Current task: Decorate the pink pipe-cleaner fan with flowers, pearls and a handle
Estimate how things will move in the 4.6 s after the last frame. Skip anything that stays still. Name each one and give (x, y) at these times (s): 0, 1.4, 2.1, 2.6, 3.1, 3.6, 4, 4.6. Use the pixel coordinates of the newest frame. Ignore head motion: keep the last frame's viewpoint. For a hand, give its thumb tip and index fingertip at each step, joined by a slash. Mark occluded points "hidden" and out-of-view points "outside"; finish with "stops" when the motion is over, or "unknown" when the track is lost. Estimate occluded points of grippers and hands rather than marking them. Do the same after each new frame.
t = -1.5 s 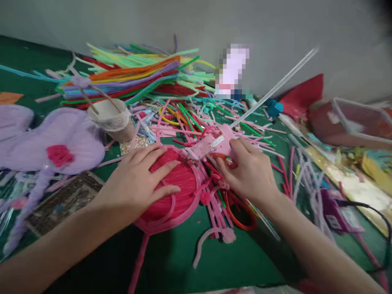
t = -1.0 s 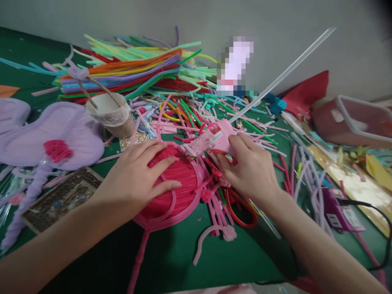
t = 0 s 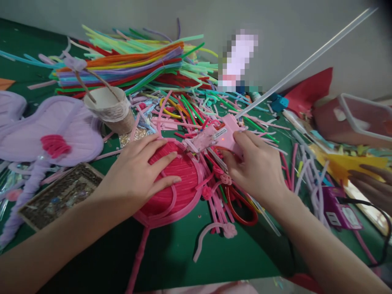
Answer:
pink hot glue gun: (219, 136) (236, 125) (234, 133) (233, 134) (242, 126) (240, 130) stops
dark pink pipe-cleaner flower: (207, 192) (218, 182) (183, 149) (180, 148) (180, 152) hidden hidden hidden
left hand: (178, 175)/(174, 153) (211, 184)/(212, 185) (187, 144)/(179, 153) (181, 144)/(175, 157) (177, 146)/(175, 150) (178, 158)/(179, 159) (181, 162)/(180, 160) (189, 178)/(182, 153)
right hand: (224, 150)/(227, 148) (229, 139)/(246, 150) (232, 151)/(239, 157) (232, 152)/(238, 156) (234, 142)/(245, 155) (233, 144)/(246, 156) (234, 145)/(239, 155) (230, 145)/(239, 156)

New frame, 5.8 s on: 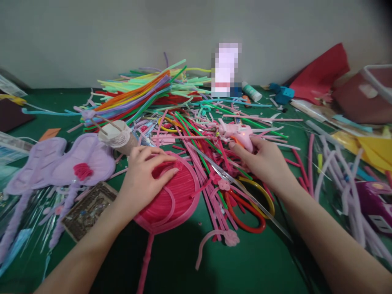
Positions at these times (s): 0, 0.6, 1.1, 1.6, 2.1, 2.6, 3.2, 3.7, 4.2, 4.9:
pink hot glue gun: (236, 132) (231, 135) (232, 135) (235, 133) (237, 131) (241, 131) (210, 139) (196, 143) (190, 144) (190, 144)
light pink pipe-cleaner flower: (224, 185) (224, 185) (224, 185) (224, 185) (224, 185) (195, 172) (160, 157) (157, 162) (156, 162) (158, 166)
left hand: (173, 165)/(173, 160) (177, 169)/(179, 162) (179, 180)/(177, 168) (167, 175)/(166, 176) (228, 254)/(231, 236) (225, 184)/(222, 185) (165, 156)/(163, 155) (158, 160)/(158, 161) (156, 161)/(153, 161) (156, 164)/(154, 163)
right hand: (228, 144)/(242, 155) (224, 148)/(241, 158) (224, 148)/(242, 158) (228, 145)/(244, 156) (229, 146)/(244, 156) (232, 143)/(250, 153) (213, 155)/(224, 158) (201, 159)/(206, 154) (196, 159)/(199, 154) (198, 159)/(200, 154)

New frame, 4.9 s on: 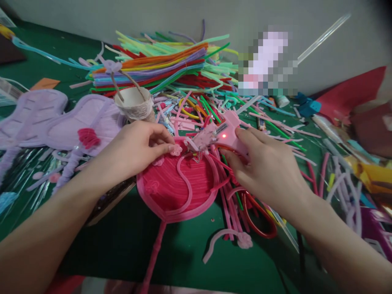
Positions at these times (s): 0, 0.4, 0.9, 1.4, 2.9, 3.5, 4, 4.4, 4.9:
pink hot glue gun: (220, 133) (222, 134) (222, 136) (224, 131) (246, 120) (248, 117) (255, 117) (250, 130) (250, 132)
light pink pipe-cleaner flower: (176, 150) (176, 146) (176, 146) (178, 145) (171, 140) (174, 143) (172, 140) (184, 155) (185, 156)
left hand: (177, 148)/(173, 146) (180, 146)/(175, 143) (175, 145)/(174, 143) (178, 144)/(176, 140) (181, 145)/(174, 136) (182, 146)/(177, 136) (182, 141)/(175, 138) (184, 148)/(178, 154) (181, 144)/(179, 148)
right hand: (228, 151)/(230, 147) (230, 153)/(233, 147) (232, 154)/(231, 144) (232, 149)/(232, 145) (241, 144)/(256, 153) (243, 143)/(264, 156) (239, 140)/(271, 156) (241, 144)/(250, 157) (241, 147)/(255, 161)

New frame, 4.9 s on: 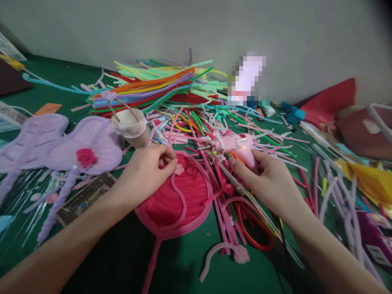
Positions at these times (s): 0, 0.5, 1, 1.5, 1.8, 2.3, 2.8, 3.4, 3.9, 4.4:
pink hot glue gun: (236, 146) (251, 150) (252, 150) (251, 151) (250, 151) (249, 151) (247, 152) (248, 152) (276, 140) (275, 146)
left hand: (174, 160)/(173, 163) (190, 215)/(185, 173) (192, 214)/(183, 171) (194, 211)/(182, 170) (193, 211)/(182, 169) (193, 208)/(182, 172) (191, 206)/(183, 171) (187, 202)/(184, 175) (182, 190)/(176, 169) (175, 182)/(168, 168)
right hand: (229, 160)/(244, 172) (240, 164)/(248, 172) (241, 166)/(251, 174) (241, 166)/(254, 176) (241, 166)/(253, 175) (242, 167)/(256, 178) (240, 168)/(255, 178) (241, 167)/(259, 178) (254, 152)/(270, 162) (262, 152)/(268, 167)

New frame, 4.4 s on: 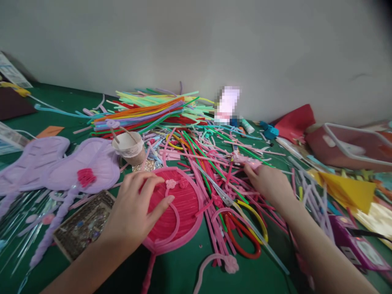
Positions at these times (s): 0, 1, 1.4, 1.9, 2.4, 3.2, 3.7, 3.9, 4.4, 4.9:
paper cup basket with lace trim: (130, 148) (130, 148) (130, 148) (130, 148) (131, 150) (123, 149) (125, 158) (125, 162) (141, 162) (142, 158)
left hand: (169, 196)/(164, 183) (157, 198)/(169, 190) (158, 196)/(167, 192) (163, 203)/(167, 209) (176, 225)/(169, 231) (192, 260)/(176, 241) (118, 179)/(87, 161) (127, 177)/(89, 130) (126, 170)/(134, 137) (134, 167)/(135, 136)
right hand: (245, 166)/(252, 179) (207, 136)/(209, 131) (206, 139)/(209, 135) (171, 141)/(173, 139) (147, 167)/(142, 169) (126, 165)/(118, 149) (136, 168)/(139, 166) (141, 168)/(143, 167) (143, 180)/(132, 162) (145, 175)/(131, 165)

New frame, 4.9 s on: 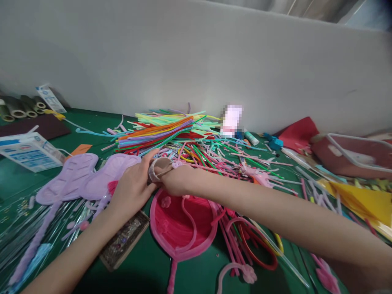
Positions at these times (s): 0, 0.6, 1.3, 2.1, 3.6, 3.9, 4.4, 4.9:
paper cup basket with lace trim: (161, 170) (154, 166) (155, 169) (153, 168) (148, 168) stops
left hand: (156, 178)/(157, 151) (136, 175)/(146, 144) (144, 179)/(148, 148) (147, 176)/(150, 149) (186, 227)/(188, 211) (192, 234)/(189, 212) stops
right hand: (163, 185)/(151, 176) (168, 195)/(153, 181) (152, 184)/(143, 181) (158, 179)/(146, 172) (190, 188)/(183, 189) (187, 192)/(184, 195) (191, 193)/(188, 198) (193, 192)/(190, 199)

